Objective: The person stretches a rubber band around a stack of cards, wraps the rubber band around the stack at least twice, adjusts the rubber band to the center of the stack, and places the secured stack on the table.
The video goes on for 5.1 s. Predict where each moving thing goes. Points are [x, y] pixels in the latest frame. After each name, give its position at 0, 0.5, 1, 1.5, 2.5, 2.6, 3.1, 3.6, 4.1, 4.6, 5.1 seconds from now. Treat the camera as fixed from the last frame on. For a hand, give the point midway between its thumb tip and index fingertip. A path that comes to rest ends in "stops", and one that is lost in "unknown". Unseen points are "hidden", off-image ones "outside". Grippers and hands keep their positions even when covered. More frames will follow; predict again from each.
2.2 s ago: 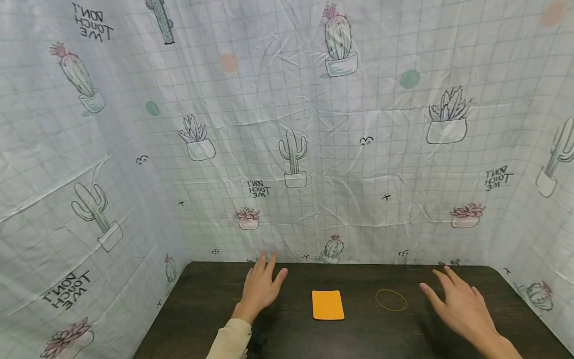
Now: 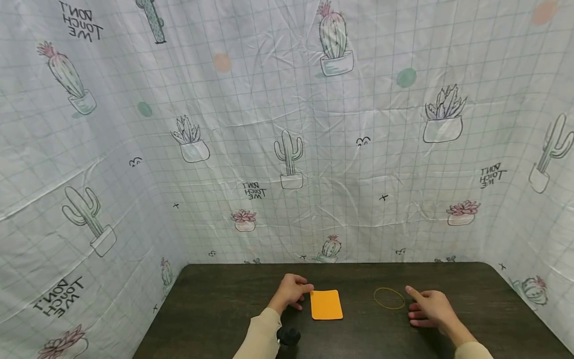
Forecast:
stack of orange cards: [326, 305] [326, 305] [326, 305] [329, 308] [330, 307] [330, 306] [329, 304] [327, 298] [323, 293] stops
yellow rubber band: [389, 298] [389, 298] [389, 298] [389, 299] [390, 299] [390, 299] [389, 298] [388, 300] [383, 295] [377, 289] [387, 279]
left hand: [321, 283] [323, 286] [326, 293] [327, 298] [326, 297] [326, 298] [327, 297] [328, 291] [326, 284] stops
right hand: [420, 289] [416, 291] [410, 294] [408, 296] [408, 297] [408, 298] [410, 302] [409, 301] [398, 288] [390, 272] [394, 270]

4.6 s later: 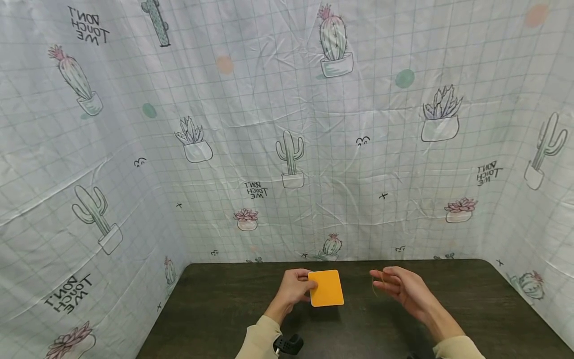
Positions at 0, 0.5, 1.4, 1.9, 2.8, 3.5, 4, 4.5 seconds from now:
stack of orange cards: [326, 288] [326, 287] [328, 287] [329, 288] [330, 288] [331, 285] [335, 284] [340, 284]
yellow rubber band: [378, 284] [387, 275] [377, 297] [383, 292] [390, 273] [385, 282] [370, 279] [353, 278]
left hand: [328, 280] [328, 279] [329, 279] [330, 279] [332, 279] [332, 276] [336, 273] [341, 271]
right hand: [390, 268] [394, 265] [388, 274] [393, 270] [400, 264] [384, 265] [372, 263] [357, 265]

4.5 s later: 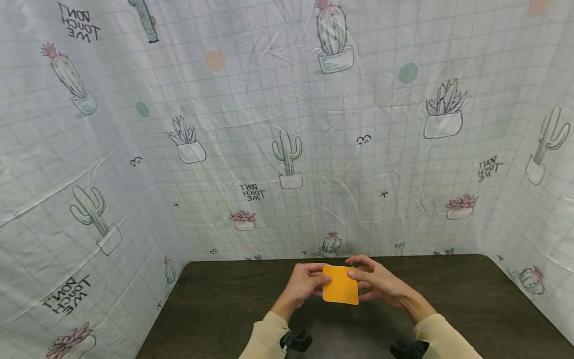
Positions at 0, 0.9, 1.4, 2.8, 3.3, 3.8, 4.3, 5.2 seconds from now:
stack of orange cards: [340, 284] [334, 274] [328, 267] [327, 263] [324, 259] stops
yellow rubber band: [353, 278] [340, 274] [337, 271] [329, 265] [329, 268] [331, 266] [329, 264] [326, 267]
left hand: [341, 271] [334, 263] [327, 258] [327, 258] [324, 255] [323, 252] [321, 249] [322, 247]
right hand: [357, 265] [349, 278] [350, 295] [338, 290] [348, 279] [368, 268] [368, 270] [360, 275]

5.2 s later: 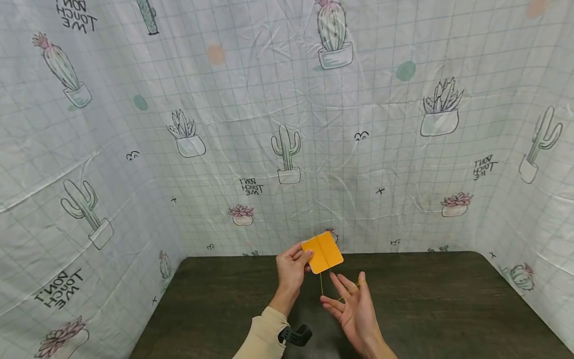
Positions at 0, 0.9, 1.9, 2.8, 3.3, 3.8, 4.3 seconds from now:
stack of orange cards: [322, 253] [332, 272] [334, 280] [330, 273] [327, 270] stops
yellow rubber band: [325, 264] [335, 280] [337, 284] [332, 275] [330, 271] stops
left hand: [320, 245] [333, 258] [337, 267] [331, 260] stops
right hand: [359, 272] [352, 270] [349, 269] [347, 270] [348, 268] [348, 268] [346, 272]

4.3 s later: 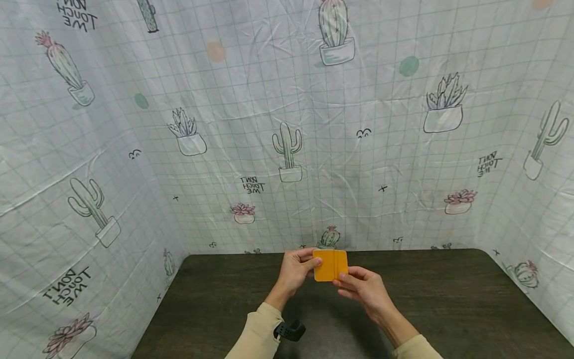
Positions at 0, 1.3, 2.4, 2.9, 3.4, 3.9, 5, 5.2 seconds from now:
stack of orange cards: [331, 265] [333, 272] [327, 280] [329, 278] [329, 276] [331, 269] [328, 282] [328, 279]
yellow rubber band: [335, 265] [339, 272] [331, 281] [331, 280] [331, 278] [332, 267] [328, 284] [328, 281]
left hand: [332, 254] [333, 258] [338, 259] [342, 260] [341, 261] [349, 283] [342, 263] [341, 264]
right hand: [348, 270] [354, 261] [347, 267] [349, 266] [351, 266] [355, 260] [347, 270] [350, 268]

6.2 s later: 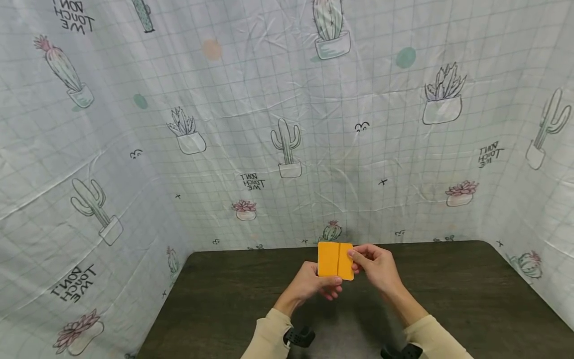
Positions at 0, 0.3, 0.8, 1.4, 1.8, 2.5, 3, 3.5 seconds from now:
stack of orange cards: [335, 260] [332, 258] [336, 262] [331, 278] [331, 278] [334, 274] [336, 282] [337, 285]
yellow rubber band: [338, 260] [335, 257] [338, 262] [332, 279] [331, 278] [335, 274] [337, 282] [338, 285]
left hand: [350, 277] [346, 275] [334, 262] [339, 257] [335, 258] [332, 270] [331, 277] [334, 283]
right hand: [358, 251] [355, 253] [357, 258] [350, 270] [350, 270] [355, 270] [357, 279] [358, 282]

